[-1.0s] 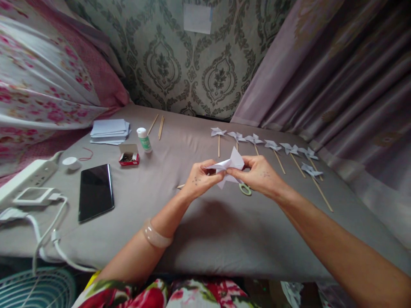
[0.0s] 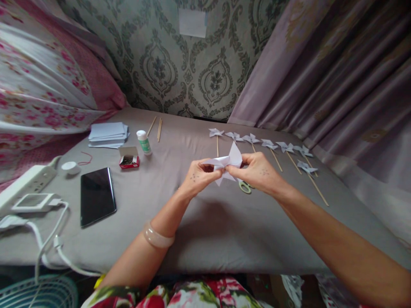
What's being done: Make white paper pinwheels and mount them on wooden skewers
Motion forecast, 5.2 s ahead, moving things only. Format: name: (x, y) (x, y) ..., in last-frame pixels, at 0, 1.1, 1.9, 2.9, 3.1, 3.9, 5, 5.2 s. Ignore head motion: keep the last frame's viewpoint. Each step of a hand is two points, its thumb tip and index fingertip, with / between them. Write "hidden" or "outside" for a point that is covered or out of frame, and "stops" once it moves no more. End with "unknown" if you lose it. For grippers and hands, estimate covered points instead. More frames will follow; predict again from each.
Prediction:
white paper pinwheel on a wooden skewer: (227, 163) (226, 153) (211, 136) (211, 139) (215, 141) (213, 139) stops
left hand: (227, 171)/(226, 167) (216, 173)/(217, 170) (212, 160)/(211, 158) (213, 161)/(212, 158) (216, 162)/(214, 160) (214, 162)/(213, 159) (219, 164)/(214, 160) (218, 165)/(215, 160)
right hand: (229, 168)/(227, 172) (228, 154)/(226, 155) (228, 135)/(229, 136) (224, 155)/(216, 149) (234, 151)/(228, 136) (224, 159)/(215, 156) (211, 181)/(210, 179) (212, 181)/(211, 180)

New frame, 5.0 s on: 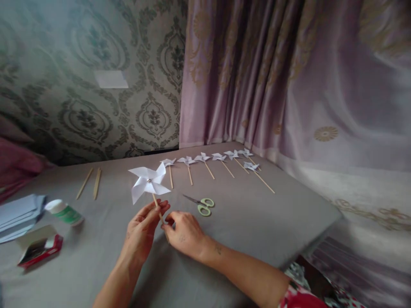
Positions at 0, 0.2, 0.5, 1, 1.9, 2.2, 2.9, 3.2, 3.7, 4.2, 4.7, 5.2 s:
white paper pinwheel on a wooden skewer: (150, 182) (149, 181) (148, 183) (204, 170) (235, 166) (234, 166) (236, 168) stops
left hand: (162, 207)/(160, 202) (165, 207)/(162, 201) (167, 206)/(164, 201) (176, 210)/(173, 203) (178, 213)/(175, 207) (180, 212)/(176, 207) (180, 213)/(176, 208) (180, 213)/(176, 208) (180, 213)/(177, 208) (180, 213)/(178, 213) (165, 205)/(155, 226) (143, 205)/(146, 215)
right hand: (163, 227)/(163, 224) (165, 227)/(165, 225) (170, 223)/(167, 222) (223, 198)/(220, 199) (250, 185)/(248, 186) (250, 184)/(248, 185) (251, 185)/(250, 186) (251, 185)/(250, 186) (249, 185)/(250, 185) (235, 183)/(234, 186) (177, 206)/(177, 208) (165, 229)/(165, 231)

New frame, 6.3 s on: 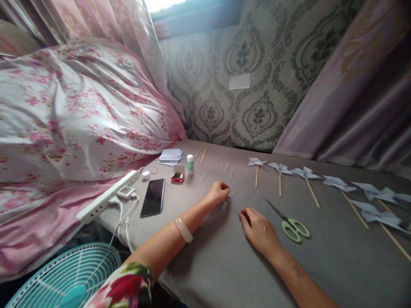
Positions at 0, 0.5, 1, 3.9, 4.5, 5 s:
left hand: (227, 190)/(230, 190) (218, 192)/(219, 192) (200, 188)/(201, 191) (178, 153)/(175, 153) (175, 150)/(173, 151) (158, 135)/(160, 136)

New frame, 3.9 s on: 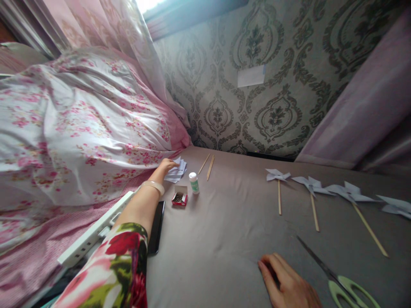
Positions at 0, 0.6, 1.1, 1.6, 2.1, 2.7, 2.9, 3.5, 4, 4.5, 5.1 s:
white square paper sheet: hidden hidden (165, 146) (274, 258) (282, 275) (285, 257) (281, 262) (276, 258) (278, 258) (276, 260) (275, 259)
left hand: (181, 166)/(178, 165) (178, 161)/(176, 163) (153, 152)/(155, 153) (263, 233)/(257, 228) unknown
right hand: (260, 264)/(261, 269) (260, 264)/(260, 269) (261, 261)/(259, 269) (309, 265)/(295, 266) (301, 271)/(288, 269) (301, 252)/(302, 259) (293, 255)/(303, 273) (297, 257)/(295, 260) (297, 256)/(298, 252) (291, 258)/(292, 233) (297, 260)/(288, 240)

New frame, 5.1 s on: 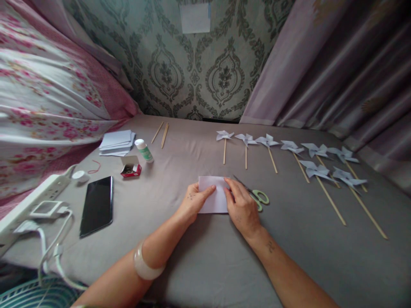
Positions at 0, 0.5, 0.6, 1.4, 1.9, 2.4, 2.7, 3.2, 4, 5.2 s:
white square paper sheet: (213, 194) (212, 189) (212, 184) (210, 196) (227, 188) (224, 196) (228, 189) (229, 197) (230, 208) (219, 184)
white square paper sheet: hidden hidden hidden (209, 178) (200, 169) (193, 178) (184, 184) stops
left hand: (219, 187)/(217, 189) (217, 185)/(214, 184) (214, 184)/(212, 180) (205, 175)/(203, 178) (196, 173)/(195, 178) (185, 169)/(186, 177) (199, 177)/(194, 162) (218, 186)/(222, 187) (221, 190)/(225, 192) (223, 195)/(225, 195)
right hand: (227, 190)/(223, 179) (228, 192)/(220, 191) (224, 194)/(218, 191) (225, 191)/(220, 188) (242, 183)/(239, 187) (235, 183)/(235, 194) (233, 182)/(232, 191) (235, 184)/(230, 186) (234, 199)/(221, 199) (228, 197)/(226, 196)

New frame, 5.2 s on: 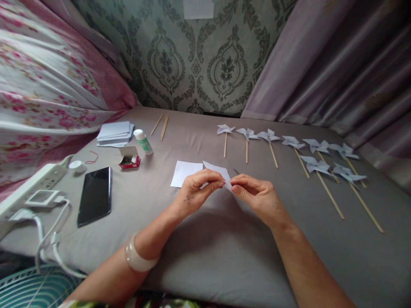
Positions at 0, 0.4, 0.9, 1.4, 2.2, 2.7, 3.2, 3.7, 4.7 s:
white square paper sheet: (220, 175) (228, 188) (230, 191) (228, 169) (232, 175) (208, 183) (207, 185) (207, 185) (204, 192)
white square paper sheet: (186, 174) (186, 174) (186, 174) (186, 174) (192, 183) (84, 117) (110, 131) hidden hidden
white square paper sheet: hidden hidden hidden (215, 175) (190, 174) (79, 112) (109, 128) (107, 133) (107, 133)
left hand: (224, 186)/(226, 186) (226, 187)/(227, 187) (224, 186)/(227, 185) (207, 171)/(203, 158) (187, 178)/(181, 173) (90, 117)/(82, 116) (114, 125)/(98, 122) (162, 192)/(162, 192) (205, 196)/(203, 183)
right hand: (229, 188)/(226, 187) (231, 192)/(227, 188) (230, 189)/(226, 188) (233, 176)/(232, 176) (245, 174)/(244, 174) (210, 200)/(206, 201) (205, 202)/(202, 207) stops

